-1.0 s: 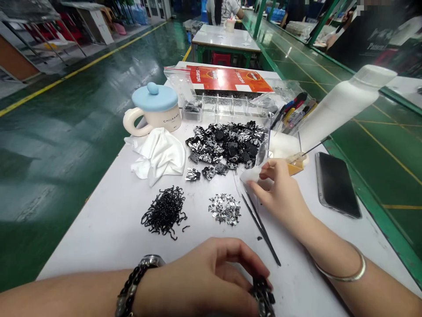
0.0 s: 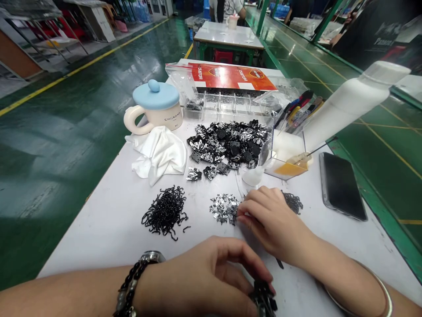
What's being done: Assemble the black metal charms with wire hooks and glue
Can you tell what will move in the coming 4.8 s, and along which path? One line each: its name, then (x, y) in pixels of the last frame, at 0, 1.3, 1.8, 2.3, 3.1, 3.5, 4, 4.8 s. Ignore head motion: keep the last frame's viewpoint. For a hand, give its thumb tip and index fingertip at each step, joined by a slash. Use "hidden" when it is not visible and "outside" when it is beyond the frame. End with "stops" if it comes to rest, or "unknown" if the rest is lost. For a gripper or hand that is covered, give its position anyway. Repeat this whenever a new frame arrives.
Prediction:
black and silver metal charm: (264, 299) (250, 243) (251, 245) (248, 240) (249, 234) (243, 229) stops
small black charm component: (239, 214) (251, 206) (258, 219) (261, 236) (255, 232) hidden hidden hidden
left hand: outside/(267, 285) (250, 256)/(251, 227) (252, 259)/(252, 230) (250, 236)/(249, 219) (251, 245)/(249, 220) (253, 247)/(248, 217) (247, 238)/(243, 211) (243, 239)/(242, 214)
right hand: (245, 213)/(244, 220) (258, 207)/(254, 206) (263, 222)/(260, 221) (261, 243)/(254, 236) (252, 235)/(248, 230) (248, 235)/(245, 229) (252, 230)/(248, 228) (248, 231)/(247, 228)

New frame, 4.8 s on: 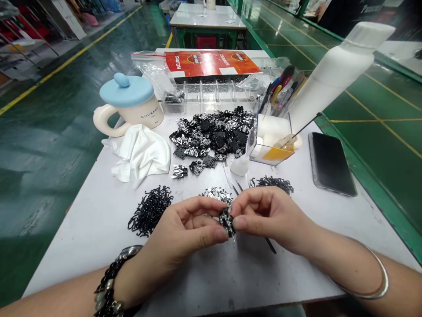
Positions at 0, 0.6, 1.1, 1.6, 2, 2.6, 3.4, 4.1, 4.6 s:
left hand: (227, 234)/(226, 208) (231, 233)/(228, 211) (230, 232)/(226, 211) (234, 238)/(231, 209) (233, 242)/(228, 208) (230, 234)/(226, 207) (231, 244)/(221, 213) (231, 244)/(217, 214) (229, 242)/(214, 215)
right hand: (231, 225)/(231, 222) (232, 227)/(233, 226) (233, 228)/(234, 229) (234, 229)/(236, 234) (234, 228)/(232, 231) (235, 220)/(237, 229) (232, 223)/(230, 228) (234, 228)/(229, 232) (235, 234)/(228, 234)

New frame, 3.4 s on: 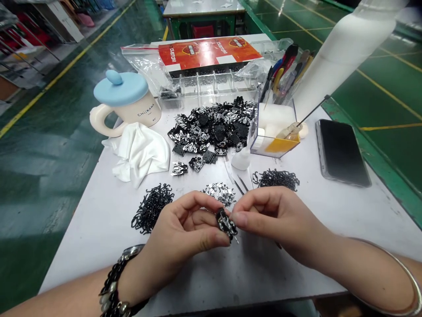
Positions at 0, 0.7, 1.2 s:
left hand: (231, 242)/(220, 210) (230, 242)/(215, 212) (228, 241)/(212, 213)
right hand: (231, 221)/(229, 225) (233, 226)/(229, 230) (235, 232)/(227, 232)

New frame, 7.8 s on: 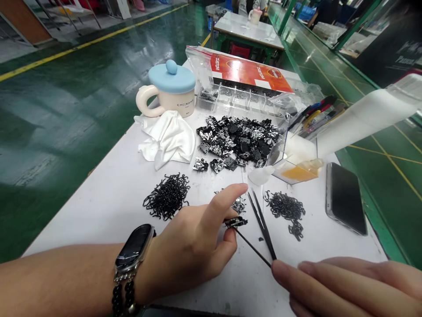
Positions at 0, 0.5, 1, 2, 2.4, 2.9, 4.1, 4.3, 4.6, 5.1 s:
black and silver metal charm: (235, 222) (236, 221) (241, 220) (256, 237) (255, 241) (254, 235) hidden hidden hidden outside
thin metal rod tool: hidden hidden (392, 166) (330, 156) stops
black wire hook: hidden hidden hidden hidden hidden hidden (186, 219) (186, 219) (203, 217) (251, 214)
left hand: (225, 229)/(243, 190) (226, 227)/(241, 187) (235, 223)/(233, 185) (256, 233)/(243, 212) (254, 233)/(238, 205) (252, 227)/(236, 205) outside/(286, 310) unknown

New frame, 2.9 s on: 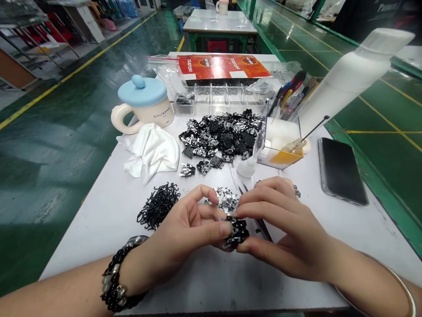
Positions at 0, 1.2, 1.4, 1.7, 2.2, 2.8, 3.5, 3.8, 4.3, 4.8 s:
black and silver metal charm: (235, 232) hidden hidden hidden outside (246, 271) (243, 264) (243, 266) (244, 273) (246, 293)
black wire hook: hidden (179, 226) (179, 226) (191, 223) (227, 213) (255, 244) (247, 256) hidden hidden hidden
left hand: (232, 224)/(217, 205) outside/(271, 301) unknown
right hand: (238, 243)/(236, 220) (234, 208)/(227, 210) (197, 218)/(192, 219) (183, 222)/(181, 226) (238, 212)/(225, 212) (260, 245)/(258, 239) (249, 254)/(241, 253) (245, 261)/(246, 250) (244, 269)/(243, 259) (253, 312)/(243, 277)

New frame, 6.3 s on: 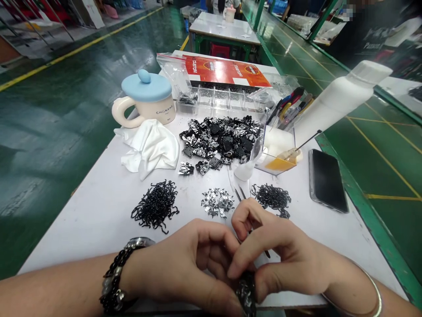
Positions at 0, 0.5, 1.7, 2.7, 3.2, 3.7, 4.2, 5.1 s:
black and silver metal charm: (246, 292) (242, 273) (241, 254) (236, 229) (235, 224) (237, 225) (237, 226) (235, 222)
black wire hook: hidden hidden (303, 223) (246, 221) hidden hidden hidden hidden
left hand: outside/(242, 275) (232, 283)/(241, 250) (237, 260)/(242, 236) (236, 233)/(237, 217) (236, 223)/(237, 213) (238, 225)/(236, 214) (235, 226)/(235, 215) (237, 224)/(235, 212)
right hand: (255, 310)/(229, 275) (306, 224)/(304, 224) (308, 223)/(307, 232) (253, 225)/(254, 241) (249, 224)/(252, 237) (251, 225)/(252, 235) (254, 223)/(256, 235) (249, 224)/(249, 230)

